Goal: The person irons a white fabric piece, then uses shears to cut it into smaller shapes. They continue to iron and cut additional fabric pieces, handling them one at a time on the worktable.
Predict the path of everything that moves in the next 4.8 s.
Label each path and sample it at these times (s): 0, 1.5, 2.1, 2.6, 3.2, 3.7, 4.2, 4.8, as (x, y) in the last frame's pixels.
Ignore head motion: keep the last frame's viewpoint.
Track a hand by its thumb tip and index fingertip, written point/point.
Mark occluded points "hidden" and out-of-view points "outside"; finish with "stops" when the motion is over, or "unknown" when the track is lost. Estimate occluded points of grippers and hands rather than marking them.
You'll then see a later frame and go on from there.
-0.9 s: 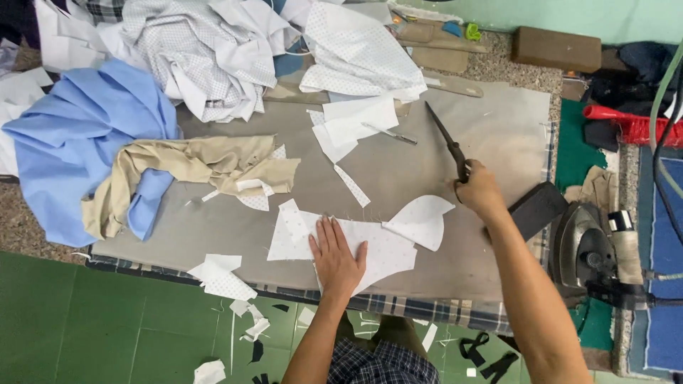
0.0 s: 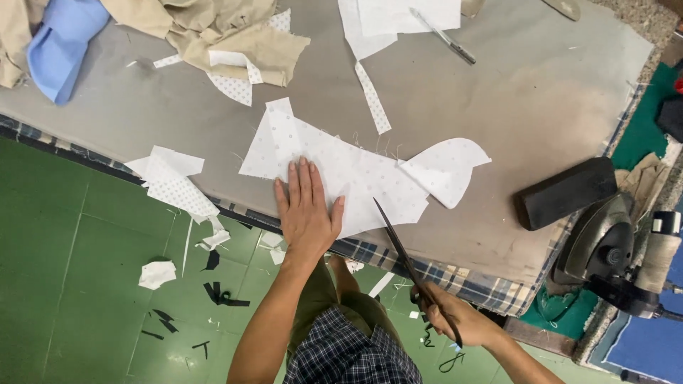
large black shears: (411, 269) (383, 208) (547, 295) (520, 304) (398, 285) (355, 268) (371, 243) (433, 274)
main white fabric piece: (331, 176) (331, 176) (331, 176) (311, 174) (391, 182) (386, 177) (386, 177) (353, 164)
curved white fabric piece: (445, 171) (445, 171) (495, 245) (534, 287) stops
left hand: (342, 196)/(312, 163) (344, 197)/(315, 164) (514, 306)/(525, 258) (346, 193)/(348, 199) (337, 170)/(337, 163) (329, 211)/(336, 163) (330, 212)/(334, 165) (347, 197)/(330, 151)
right hand: (426, 306)/(408, 296) (379, 243)/(391, 247) (502, 321)/(516, 301) (480, 337)/(492, 307) (363, 321)/(372, 300) (338, 309)/(323, 284) (358, 270)/(334, 275) (454, 319)/(438, 313)

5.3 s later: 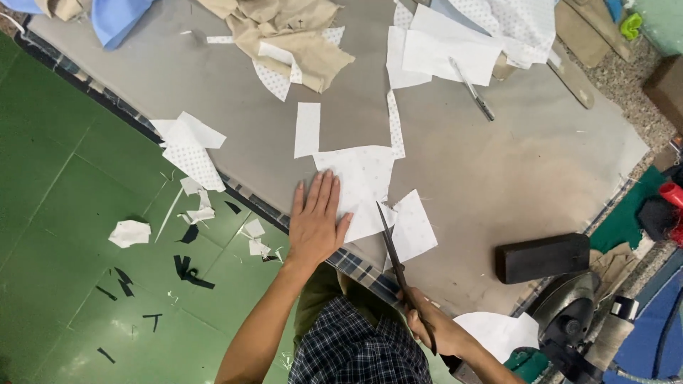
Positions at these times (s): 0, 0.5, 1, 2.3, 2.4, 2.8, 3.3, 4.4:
large black shears: (398, 269) (391, 251) (377, 214) (487, 265) (496, 275) (506, 265) (542, 179) (530, 182)
main white fabric piece: (357, 187) (357, 187) (357, 187) (331, 190) (329, 200) (440, 69) (450, 89) (450, 89)
curved white fabric piece: (499, 333) (499, 333) (499, 333) (499, 333) (499, 333) (499, 333) (499, 333) (424, 323)
four-sided white fabric offcut: (412, 227) (412, 227) (412, 227) (412, 227) (412, 227) (412, 227) (412, 227) outside
triangular white fabric offcut: hidden hidden hidden (393, 181) (393, 181) (393, 181) (380, 200) hidden
left hand: (352, 212)/(338, 178) (353, 213)/(337, 176) (354, 213)/(337, 176) (333, 201)/(308, 170) (339, 199)/(321, 177) (451, 34)/(416, 14) (386, 225)/(400, 191) (414, 383)/(430, 370)
right hand: (407, 310)/(394, 299) (398, 295)/(390, 274) (386, 257)/(382, 257) (455, 297)/(459, 274) (460, 305)/(467, 283) (456, 284)/(469, 274) (480, 197)/(501, 188) (412, 375)/(406, 375)

